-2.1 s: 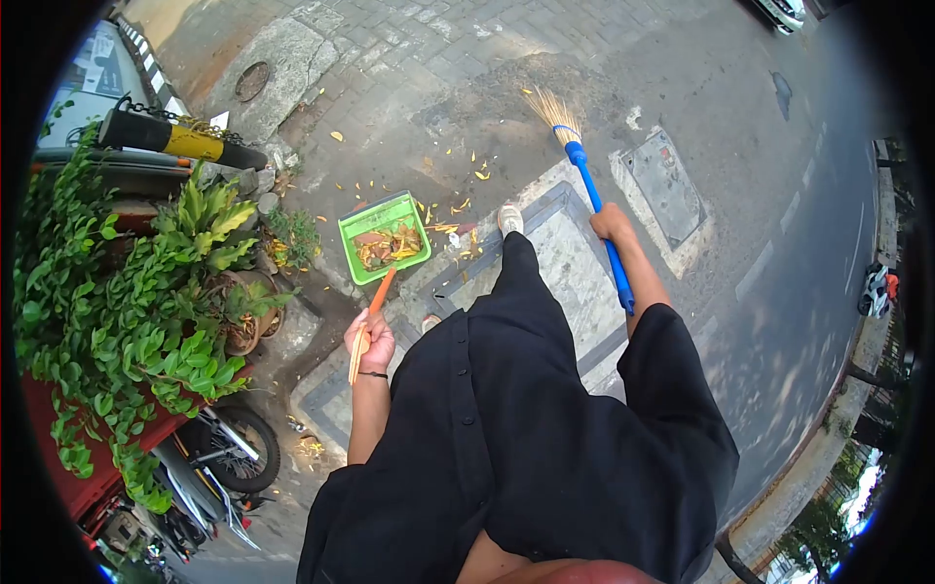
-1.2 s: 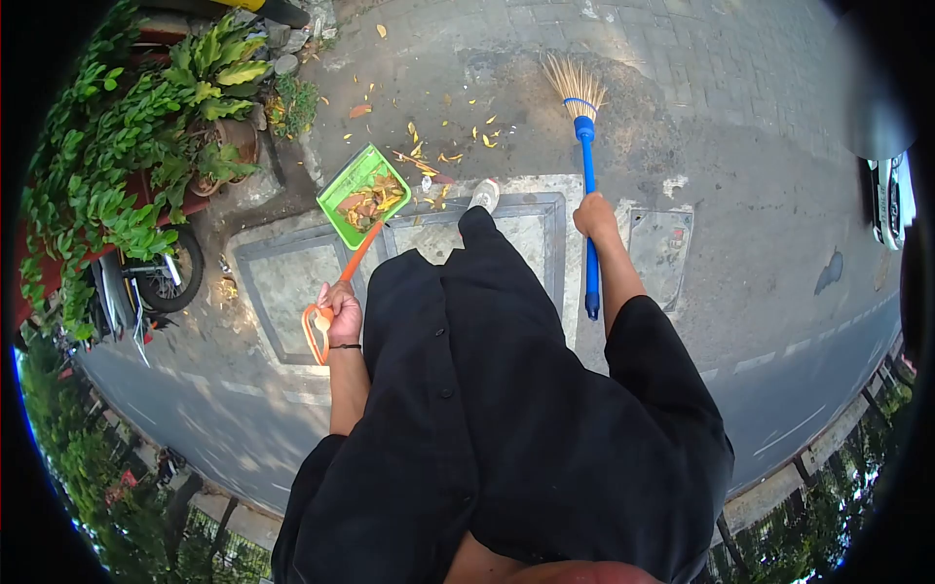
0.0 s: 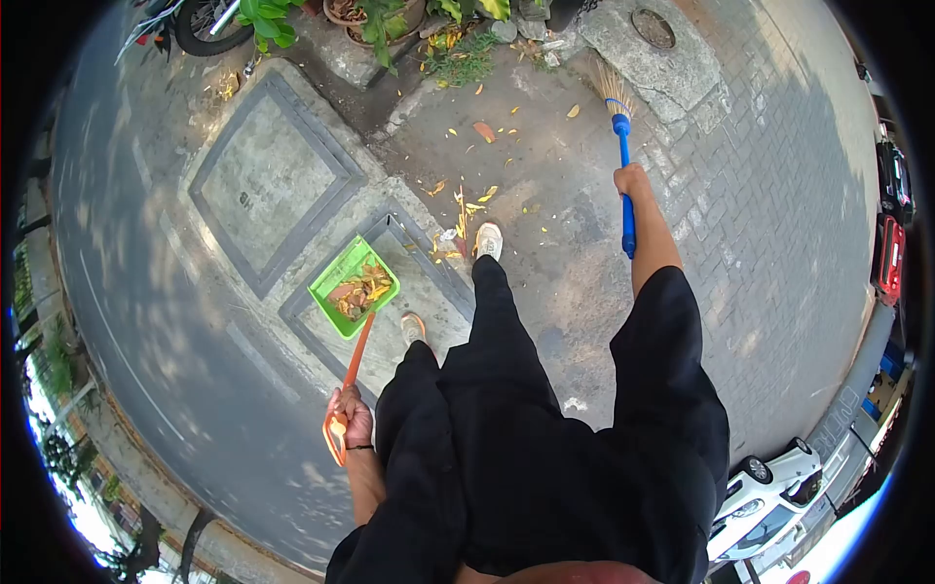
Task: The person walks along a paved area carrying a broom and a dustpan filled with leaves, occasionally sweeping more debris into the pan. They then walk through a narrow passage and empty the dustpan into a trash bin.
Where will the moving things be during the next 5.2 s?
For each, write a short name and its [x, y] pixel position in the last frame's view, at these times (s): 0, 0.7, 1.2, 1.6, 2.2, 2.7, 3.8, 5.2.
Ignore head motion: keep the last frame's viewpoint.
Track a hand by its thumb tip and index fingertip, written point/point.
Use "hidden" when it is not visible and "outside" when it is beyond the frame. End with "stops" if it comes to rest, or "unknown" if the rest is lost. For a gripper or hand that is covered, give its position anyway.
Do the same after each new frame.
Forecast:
straw broom with blue handle: [624, 146] [560, 185] [455, 90] [487, 49] [478, 68] [461, 86] [500, 110] [425, 202]
green dustpan with orange handle: [356, 291] [393, 302] [369, 232] [445, 200] [386, 194] [378, 213] [358, 255] [487, 335]
left hand: [335, 389]/[340, 389] [401, 377]/[403, 385] [393, 328]/[396, 324] [448, 294]/[456, 300] [407, 293]/[410, 282] [394, 313]/[397, 301] [365, 342]/[364, 343] [583, 351]/[584, 347]
right hand: [624, 176]/[624, 182] [607, 223]/[612, 229] [481, 121]/[482, 119] [526, 57]/[531, 60] [533, 57]/[532, 61] [499, 99]/[499, 99] [546, 131]/[561, 140] [459, 171]/[470, 164]

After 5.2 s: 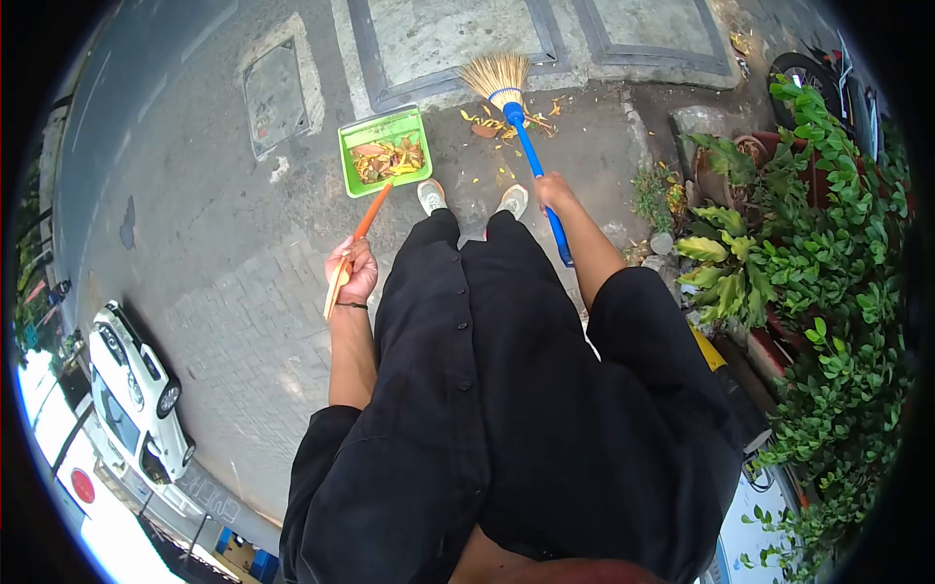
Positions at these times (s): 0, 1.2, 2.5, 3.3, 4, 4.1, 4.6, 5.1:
straw broom with blue handle: [524, 140] [595, 263] [689, 195] [646, 310] [625, 348] [626, 345] [587, 332] [631, 349]
green dustpan with orange handle: [386, 158] [491, 352] [578, 276] [552, 290] [541, 312] [542, 315] [530, 343] [532, 347]
left hand: [349, 237]/[353, 238] [487, 388]/[485, 390] [567, 318]/[569, 319] [551, 307]/[548, 302] [539, 325]/[542, 322] [539, 334]/[541, 334] [530, 366]/[531, 366] [526, 372]/[527, 372]
right hand: [538, 180]/[539, 191] [625, 302]/[628, 302] [708, 238]/[713, 231] [688, 359]/[683, 341] [667, 380]/[666, 363] [667, 379]/[666, 360] [625, 353]/[625, 340] [672, 379]/[671, 369]

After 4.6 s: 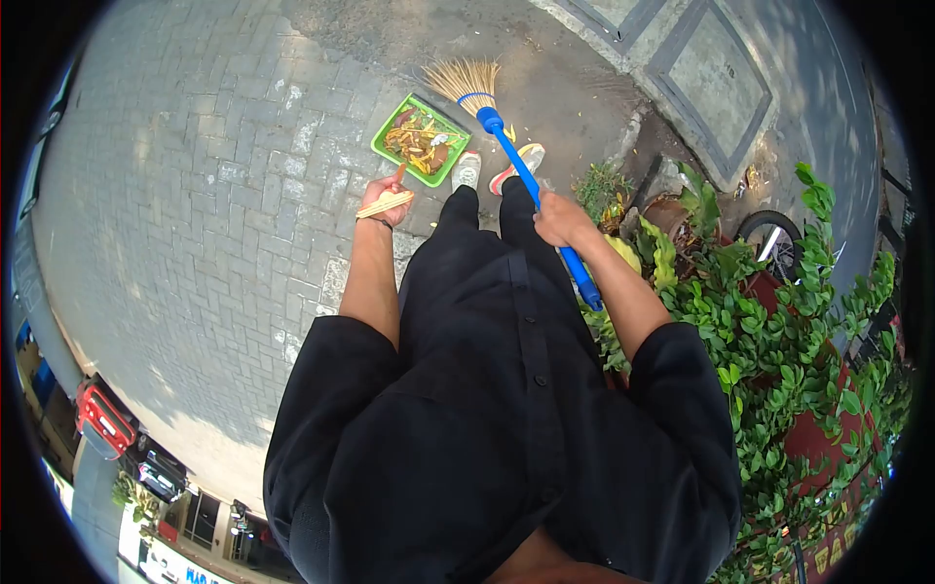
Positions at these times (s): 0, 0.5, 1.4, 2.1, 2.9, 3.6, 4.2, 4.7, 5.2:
straw broom with blue handle: [511, 153] [565, 196] [520, 259] [479, 234] [600, 248] [525, 281] [444, 307] [587, 296] [579, 293]
green dustpan with orange handle: [419, 145] [416, 154] [428, 184] [396, 208] [401, 211] [400, 210] [397, 209] [430, 204] [495, 186]
left hand: [396, 175]/[396, 178] [384, 184]/[384, 186] [384, 202]/[382, 206] [371, 227]/[375, 224] [357, 230]/[355, 234] [350, 226]/[349, 234] [349, 225]/[348, 232] [390, 230]/[386, 236] [459, 187]/[455, 191]
right hand: [542, 213]/[547, 203] [600, 275]/[598, 267] [536, 320]/[541, 328] [495, 291]/[510, 290] [587, 287]/[588, 293] [544, 355]/[542, 356] [500, 379]/[498, 382] [581, 363]/[579, 367] [570, 356]/[569, 360]

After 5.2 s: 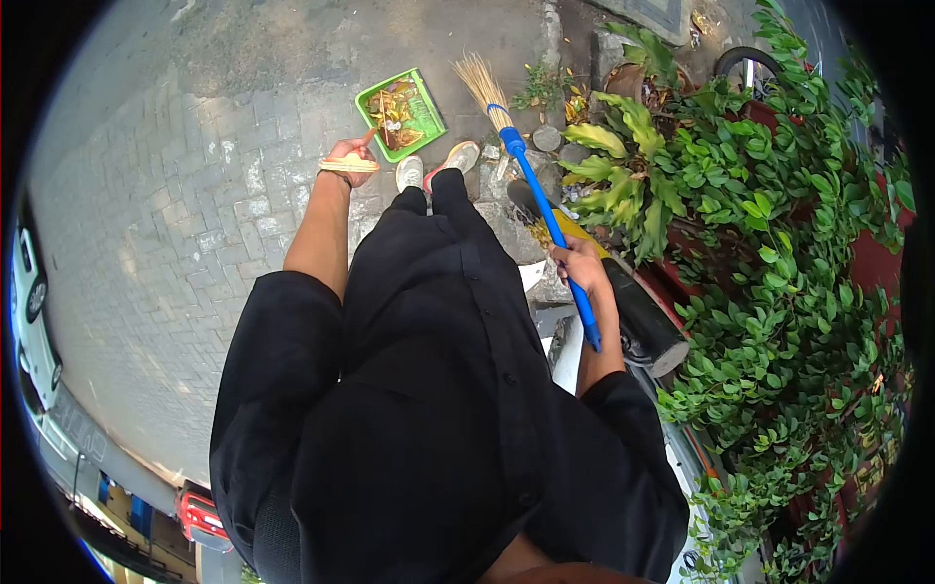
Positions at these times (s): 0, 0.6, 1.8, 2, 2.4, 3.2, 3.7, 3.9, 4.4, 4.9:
straw broom with blue handle: [529, 175] [519, 180] [529, 180] [521, 190] [538, 186] [527, 198] [556, 194] [518, 207] [553, 193] [470, 220]
green dustpan with orange handle: [397, 118] [400, 120] [400, 124] [400, 123] [405, 126] [406, 128] [404, 129] [404, 132] [404, 135] [386, 146]
right hand: [553, 248]/[555, 254] [540, 246]/[541, 247] [536, 244]/[538, 246] [543, 272]/[543, 273] [547, 248]/[551, 247] [541, 272]/[540, 269] [557, 262]/[562, 262] [526, 276]/[530, 277] [553, 260]/[556, 261] [513, 298]/[508, 283]

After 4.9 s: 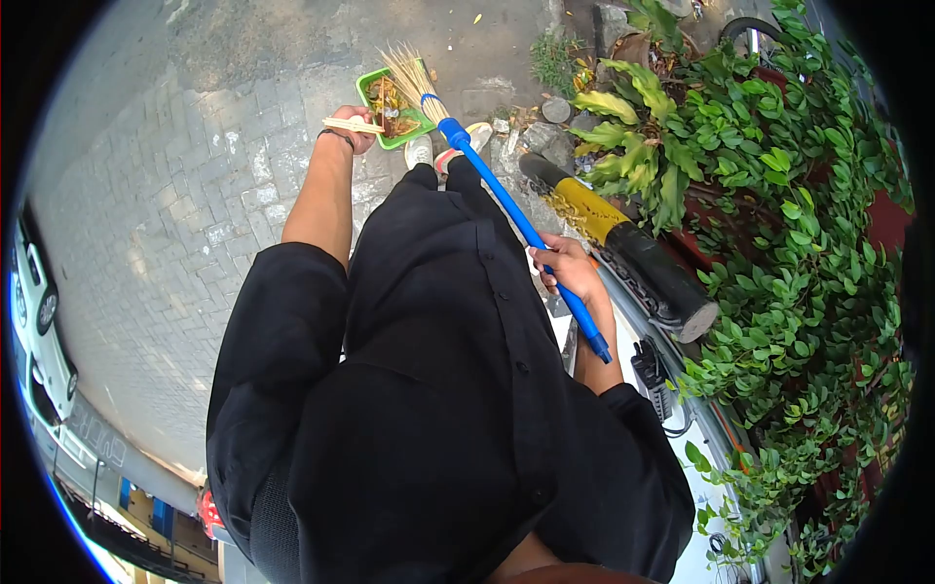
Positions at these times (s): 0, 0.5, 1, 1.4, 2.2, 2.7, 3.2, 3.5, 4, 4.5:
straw broom with blue handle: [484, 172] [511, 146] [473, 153] [511, 59] [425, 147] [486, 64] outside outside [447, 4] [490, 114]
green dustpan with orange handle: [392, 111] [379, 115] [364, 119] [350, 121] [340, 140] [329, 137] [321, 101] [337, 103] [382, 147] [400, 150]
left hand: [367, 107]/[364, 113] [345, 121]/[343, 127] [330, 130]/[327, 137] [324, 153]/[328, 157] [320, 168]/[326, 163] [320, 177]/[322, 173] [317, 172]/[322, 171] [331, 182]/[339, 177] [384, 197]/[390, 194] [401, 198]/[405, 199]
right hand: [534, 252]/[527, 239] [516, 213]/[525, 206] [541, 233]/[540, 233] [516, 98]/[526, 100] [494, 217]/[494, 205] [522, 106]/[528, 116] outside outside [476, 27]/[489, 28] [568, 103]/[573, 103]

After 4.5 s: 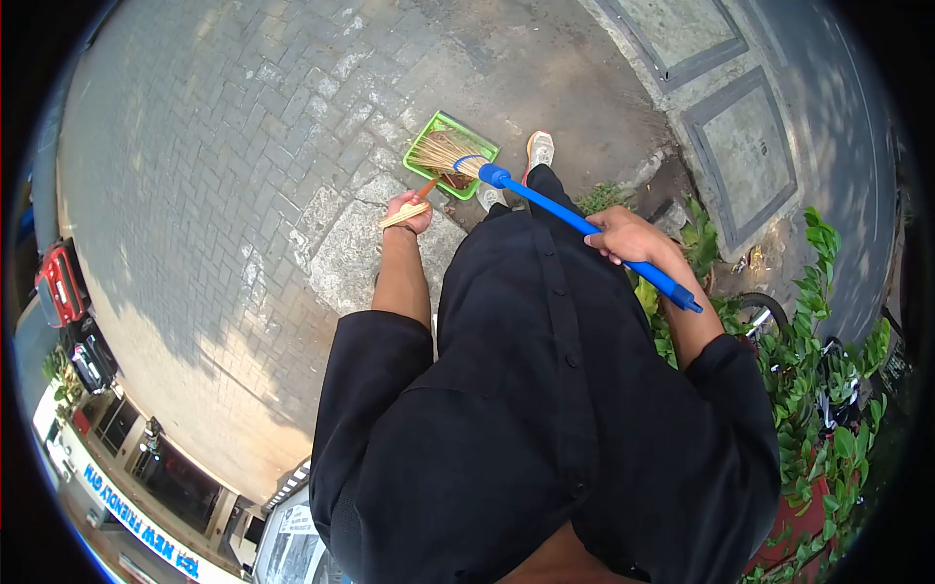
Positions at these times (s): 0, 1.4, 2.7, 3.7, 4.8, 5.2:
straw broom with blue handle: [536, 197] [362, 22] [142, 161] [119, 348] [205, 464] [238, 486]
green dustpan with orange handle: [449, 159] [168, 146] [110, 302] [153, 403] [233, 474] [259, 476]
left hand: [414, 190]/[416, 193] [189, 189]/[188, 184] [118, 295]/[118, 294] [152, 396]/[152, 396] [230, 470]/[230, 470] [260, 475]/[258, 475]
right hand: [591, 239]/[593, 242] [356, 24]/[353, 25] [149, 164]/[147, 165] [116, 345]/[116, 345] [199, 460]/[198, 459] [233, 482]/[231, 481]

